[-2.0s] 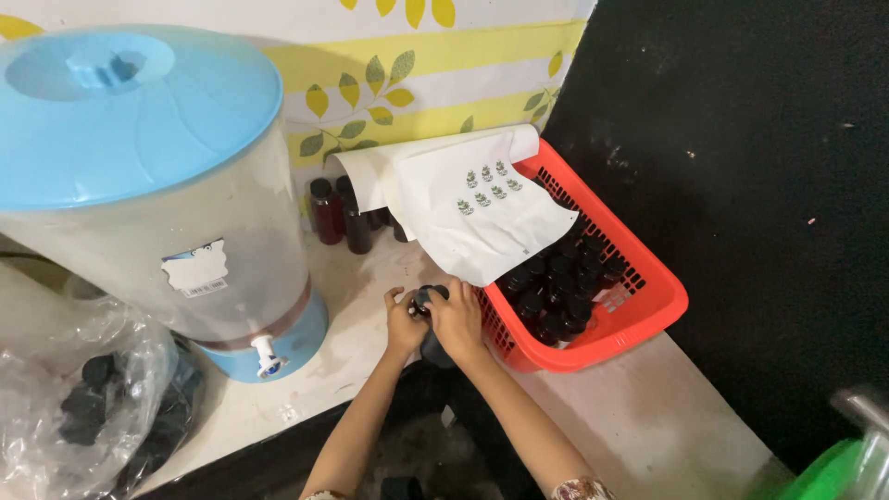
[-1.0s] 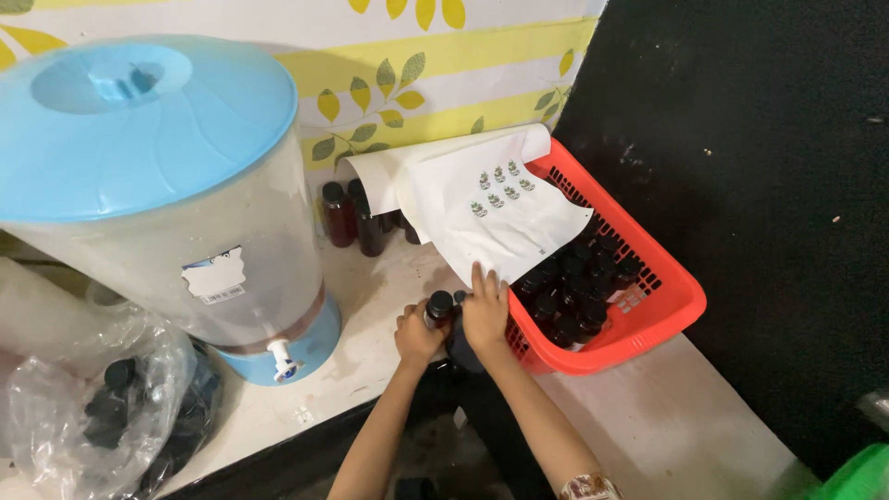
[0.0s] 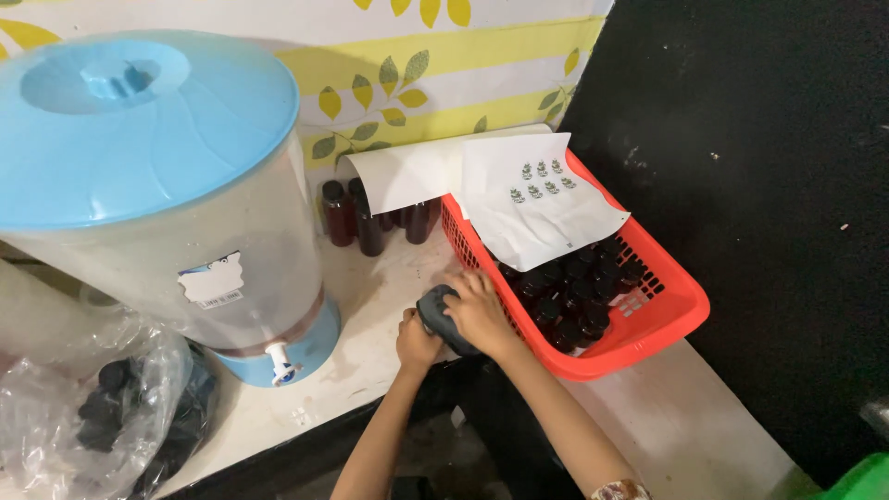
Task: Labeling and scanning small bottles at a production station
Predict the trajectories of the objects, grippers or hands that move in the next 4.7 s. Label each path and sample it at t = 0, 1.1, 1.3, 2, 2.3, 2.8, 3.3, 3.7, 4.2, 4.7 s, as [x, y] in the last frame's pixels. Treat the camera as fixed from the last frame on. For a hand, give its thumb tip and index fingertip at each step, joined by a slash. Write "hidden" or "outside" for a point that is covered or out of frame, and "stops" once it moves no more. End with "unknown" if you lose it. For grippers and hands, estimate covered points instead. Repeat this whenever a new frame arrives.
small black-capped bottle of red drink: [432, 314] [436, 315] [432, 311] [434, 315] [434, 316] [443, 317] [437, 296] [443, 291] [423, 278] [436, 289]
dark gray and yellow cloth: [444, 319] [460, 359] [453, 355] [451, 350] [464, 355] [466, 364] [454, 354] [444, 339] [439, 357] [445, 375]
left hand: [441, 333]/[430, 317] [438, 335]/[430, 304] [430, 332]/[426, 302] [433, 329]/[431, 306] [448, 335]/[428, 308] [456, 322]/[456, 309] [435, 279]/[441, 281] [432, 281]/[458, 294] [448, 279]/[435, 262] [469, 310]/[444, 264]
right hand: [443, 311]/[445, 301] [450, 316]/[455, 311] [434, 309]/[440, 301] [449, 305]/[455, 301] [477, 336]/[482, 330] [467, 314]/[471, 312] [424, 352]/[425, 339] [439, 290]/[444, 283] [460, 305]/[451, 306] [456, 311]/[443, 299]

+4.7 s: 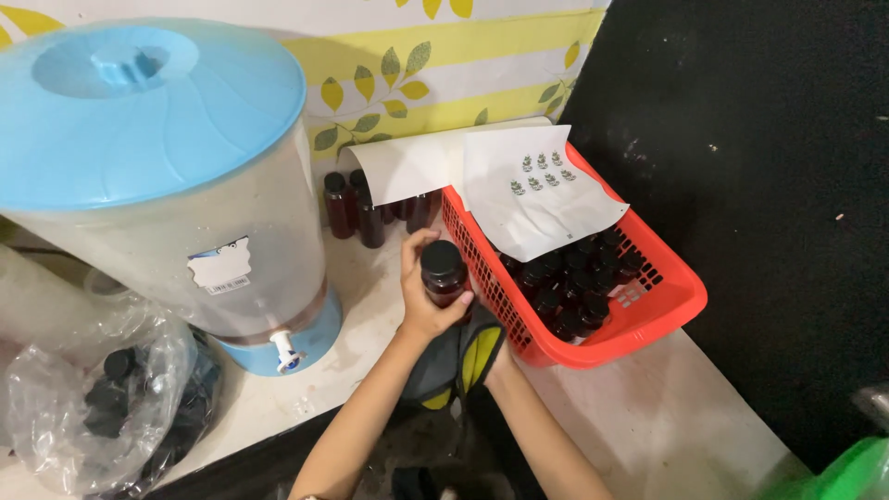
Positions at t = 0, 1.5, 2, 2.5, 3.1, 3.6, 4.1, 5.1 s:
small black-capped bottle of red drink: [444, 275] [454, 294] [448, 296] [444, 305] [460, 325] [457, 310] [457, 287] [447, 295]
dark gray and yellow cloth: [451, 361] [478, 300] [478, 302] [476, 324] [480, 336] [457, 378] [466, 359] [464, 324]
left hand: [477, 296]/[451, 251] [453, 271]/[460, 271] [443, 270]/[459, 269] [450, 289]/[445, 272] [483, 325]/[477, 296] [488, 329]/[459, 290] [484, 306]/[439, 279] [441, 269]/[448, 273]
right hand: [462, 298]/[449, 287] [478, 293]/[483, 277] [448, 314]/[444, 294] [470, 324]/[477, 311] [487, 296]/[484, 300] [481, 293]/[466, 290] [464, 288]/[453, 281] [468, 317]/[468, 290]

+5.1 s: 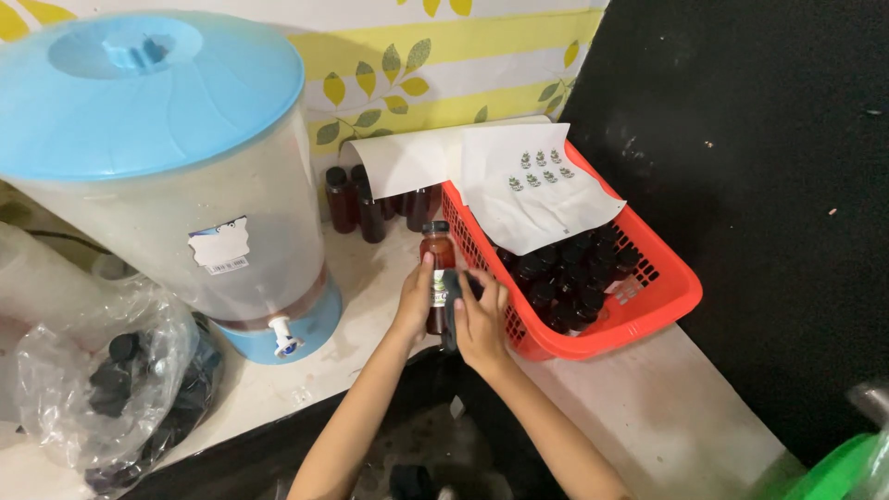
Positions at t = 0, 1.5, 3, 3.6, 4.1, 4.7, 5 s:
small black-capped bottle of red drink: [438, 278] [474, 290] [453, 250] [439, 247] [430, 249] [464, 282] [478, 276]
dark gray and yellow cloth: [454, 306] [466, 377] [451, 333] [451, 320] [481, 298] [486, 291] [464, 354]
left hand: [431, 250]/[440, 258] [500, 309]/[476, 272] [453, 237]/[452, 225] [469, 251]/[429, 223] [429, 230]/[429, 226] [460, 252]/[461, 244] [487, 272]/[485, 242]
right hand: [458, 299]/[458, 273] [487, 310]/[488, 298] [490, 273]/[467, 264] [471, 271]/[463, 266] [460, 286]/[458, 272] [489, 284]/[480, 286] [496, 281]/[485, 280]

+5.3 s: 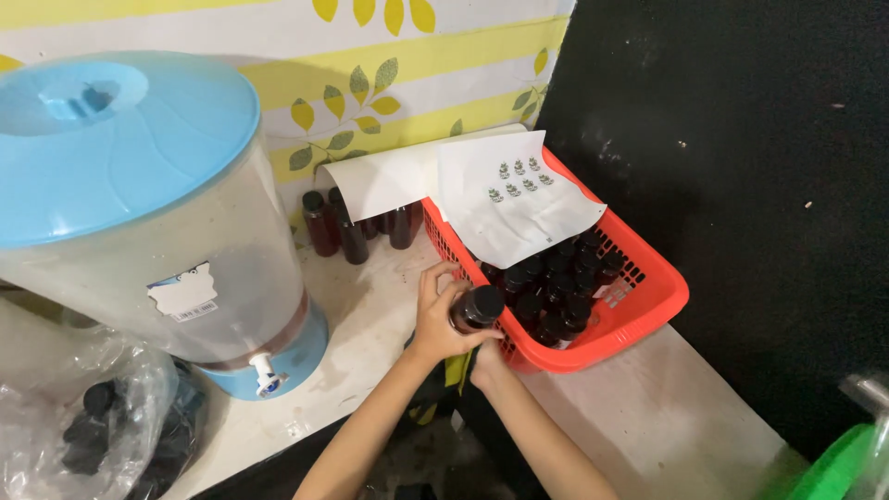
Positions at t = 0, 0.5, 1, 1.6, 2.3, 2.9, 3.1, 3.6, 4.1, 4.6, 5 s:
small black-capped bottle of red drink: [474, 311] [472, 283] [453, 314] [433, 304] [436, 321] [435, 329] [442, 347] [432, 337] [427, 301] [426, 319] [425, 312]
dark gray and yellow cloth: [447, 375] [457, 362] [478, 292] [468, 324] [458, 306] [468, 329] [471, 305] [457, 311] [469, 326] [446, 288] [427, 387]
left hand: [504, 340]/[472, 290] [489, 300]/[454, 270] [460, 296]/[458, 291] [421, 277]/[438, 277] [426, 287]/[443, 287] [430, 293]/[444, 302] [432, 298]/[456, 304] [458, 323]/[449, 303] [419, 270]/[432, 275] [453, 314]/[437, 291] [455, 329]/[430, 299]
right hand: [480, 298]/[471, 295] [473, 302]/[469, 299] [471, 292]/[473, 281] [474, 313]/[461, 305] [457, 303]/[450, 290] [416, 339]/[418, 323] [436, 298]/[442, 282] [454, 311]/[453, 306] [420, 337]/[412, 322] [440, 289]/[444, 280] [439, 314]/[430, 297]

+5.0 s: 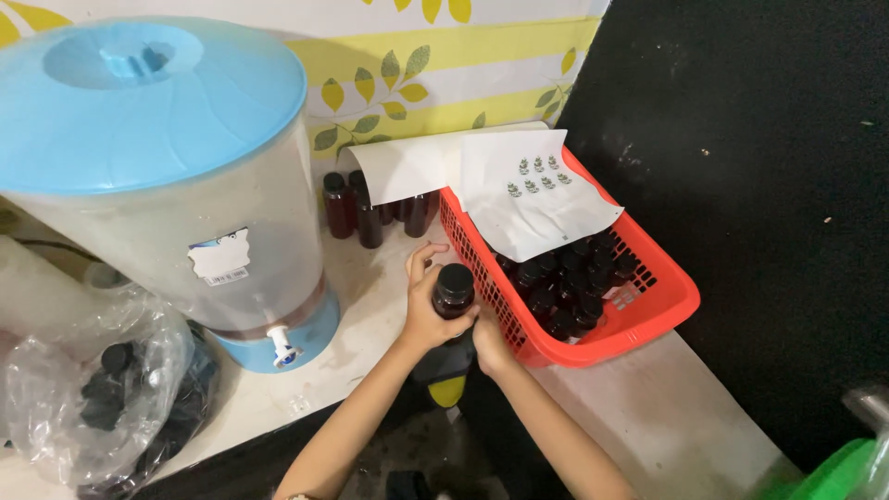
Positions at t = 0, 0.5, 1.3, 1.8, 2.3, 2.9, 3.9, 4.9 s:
small black-capped bottle of red drink: [453, 293] [451, 291] [450, 278] [456, 279] [437, 279] [454, 291] [443, 299] [460, 300]
dark gray and yellow cloth: [446, 368] [446, 363] [437, 357] [438, 363] [462, 349] [472, 321] [465, 327] [435, 390]
left hand: [481, 312]/[459, 281] [484, 300]/[452, 275] [467, 286]/[449, 271] [464, 289]/[447, 271] [442, 276]/[429, 265] [422, 273]/[452, 274] [429, 282]/[441, 290] [480, 319]/[460, 292]
right hand: [463, 298]/[454, 281] [471, 301]/[456, 295] [454, 299]/[443, 305] [457, 311]/[445, 322] [458, 339]/[467, 333] [445, 304]/[444, 279] [454, 324]/[460, 302] [465, 328]/[456, 319]

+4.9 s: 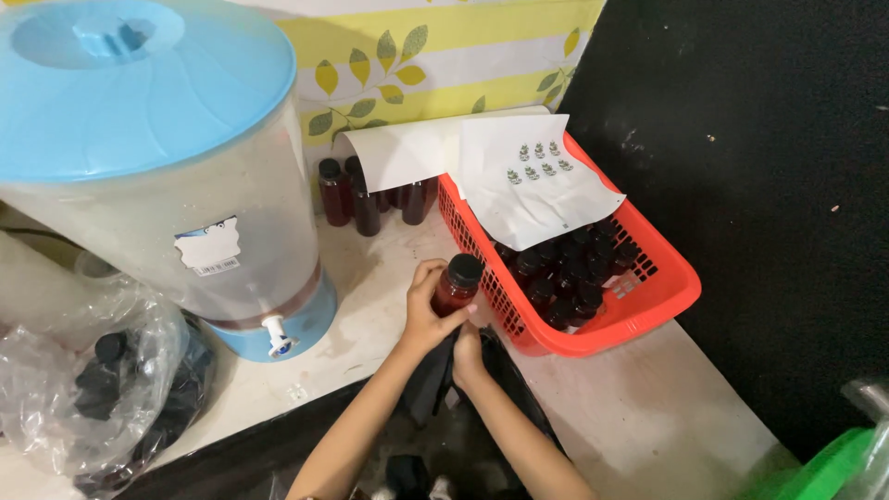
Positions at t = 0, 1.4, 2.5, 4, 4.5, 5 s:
small black-capped bottle of red drink: [456, 287] [456, 308] [447, 279] [453, 295] [409, 292] [414, 303]
dark gray and yellow cloth: [432, 378] [468, 304] [438, 378] [429, 364] [448, 326] [435, 263]
left hand: [476, 306]/[456, 279] [470, 304]/[471, 294] [472, 302]/[425, 265] [475, 316]/[452, 280] [434, 300]/[408, 285] [436, 317]/[409, 293]
right hand: [462, 315]/[453, 307] [459, 287]/[469, 267] [458, 306]/[443, 307] [441, 331]/[441, 323] [453, 305]/[454, 296] [443, 244]/[455, 216]

